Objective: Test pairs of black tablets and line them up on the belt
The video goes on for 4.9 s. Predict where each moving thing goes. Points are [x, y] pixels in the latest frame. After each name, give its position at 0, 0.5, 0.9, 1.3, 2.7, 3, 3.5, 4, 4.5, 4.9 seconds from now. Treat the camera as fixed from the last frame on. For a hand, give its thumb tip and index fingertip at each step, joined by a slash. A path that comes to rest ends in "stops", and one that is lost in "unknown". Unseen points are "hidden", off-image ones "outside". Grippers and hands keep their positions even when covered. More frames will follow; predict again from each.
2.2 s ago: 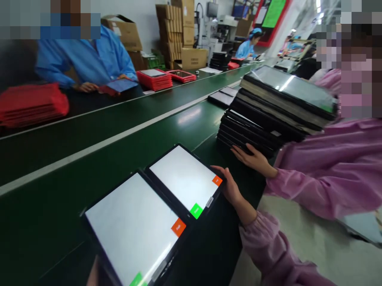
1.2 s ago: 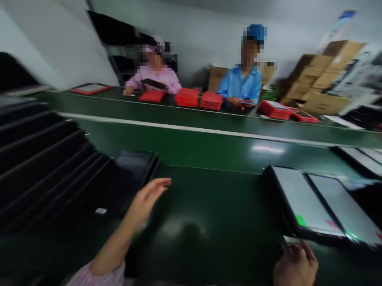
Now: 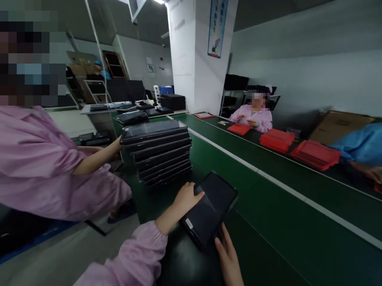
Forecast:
black tablet with fox lock screen: [209, 208] [266, 284] outside outside outside outside outside stops
black tablet with canyon lock screen: hidden [206, 206] [209, 213] [209, 212] [218, 226] [234, 243] [230, 245] [237, 249] stops
left hand: [202, 191]/[197, 186] [232, 240]/[236, 230] [204, 199]/[198, 185] [233, 203]/[233, 193] [209, 205]/[208, 195] [223, 225]/[221, 209] [227, 208]/[226, 198] [214, 259]/[209, 222] [215, 272]/[210, 222] [222, 248]/[212, 215]
right hand: [217, 234]/[216, 221] outside/[282, 276] outside outside outside outside outside outside outside outside

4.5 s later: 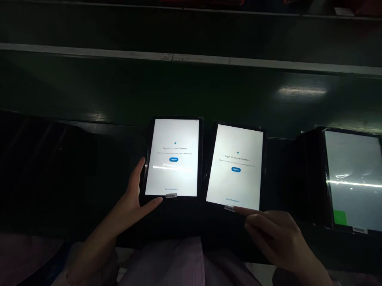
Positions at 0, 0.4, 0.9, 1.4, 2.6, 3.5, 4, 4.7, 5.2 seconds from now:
left hand: [161, 192]/[138, 157] [157, 171]/[135, 150] [161, 188]/[138, 158] [163, 188]/[142, 158] [155, 165]/[130, 144] [162, 159]/[130, 137] [163, 159]/[137, 140] [162, 161]/[140, 139] [162, 176]/[130, 149]
right hand: [246, 216]/[244, 228] [256, 203]/[254, 214] [248, 218]/[244, 230] [249, 213]/[245, 224] [243, 199]/[240, 210] [245, 193]/[242, 205] [247, 188]/[243, 199] [254, 194]/[248, 206] [252, 200]/[245, 211]

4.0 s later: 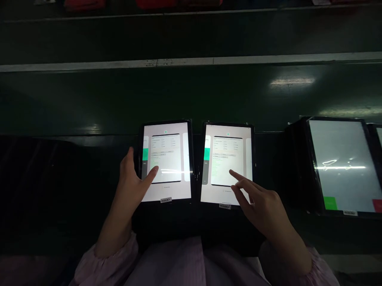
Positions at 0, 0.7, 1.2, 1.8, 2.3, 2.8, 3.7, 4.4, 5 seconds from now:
left hand: [155, 164]/[128, 148] [154, 166]/[131, 147] [155, 181]/[122, 157] [146, 185]/[136, 166] [143, 187]/[137, 165] [144, 188]/[136, 165] [120, 156]/[118, 152] [118, 158]/[113, 164] [114, 145]/[116, 164]
right hand: [236, 184]/[235, 195] [243, 189]/[240, 201] [242, 195]/[238, 206] [215, 209]/[213, 214] [218, 206]/[207, 207] [219, 205]/[220, 217] [244, 165]/[234, 160] [233, 170]/[222, 170] [237, 166]/[228, 161]

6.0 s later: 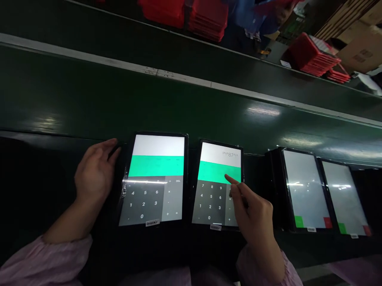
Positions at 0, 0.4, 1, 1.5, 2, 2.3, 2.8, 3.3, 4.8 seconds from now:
right hand: [229, 185]/[217, 177] [173, 181]/[166, 168] [175, 173]/[171, 171] [157, 184]/[155, 181] [174, 175]/[171, 165] [167, 177]/[166, 166] [186, 183]/[179, 187] [181, 186]/[173, 181] [174, 173]/[170, 165]

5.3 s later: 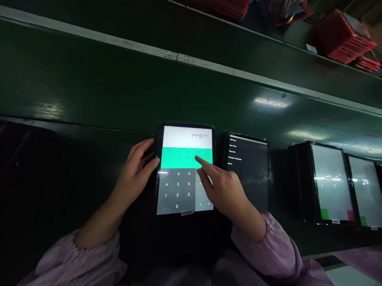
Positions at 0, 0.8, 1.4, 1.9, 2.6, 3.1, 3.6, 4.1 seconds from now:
left hand: [158, 156]/[155, 140] [160, 144]/[159, 129] [158, 138]/[159, 128] [158, 138]/[160, 128] [159, 145]/[161, 126] [153, 136]/[157, 124] [163, 134]/[161, 120] [157, 134]/[159, 122]
right hand: [202, 168]/[194, 161] [257, 162]/[244, 161] [247, 171]/[236, 177] [249, 167]/[238, 174] [266, 161]/[248, 166] [261, 157]/[248, 164] [268, 157]/[258, 172] [260, 166]/[248, 176]

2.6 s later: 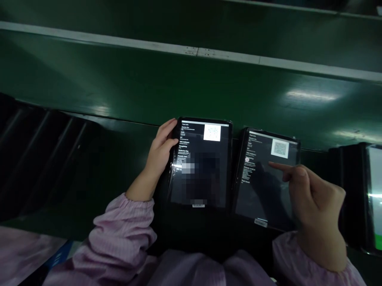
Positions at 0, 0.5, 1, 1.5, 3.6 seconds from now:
black tablet with fox lock screen: [267, 180] [267, 180] [267, 180] [267, 180] [257, 189]
left hand: [177, 140]/[179, 122] [172, 131]/[175, 120] [181, 129]/[179, 116] [176, 129]/[178, 118] unknown
right hand: [294, 164]/[270, 168] [288, 158]/[270, 166] [298, 159]/[283, 176] [285, 169]/[269, 179] [319, 188]/[293, 165]

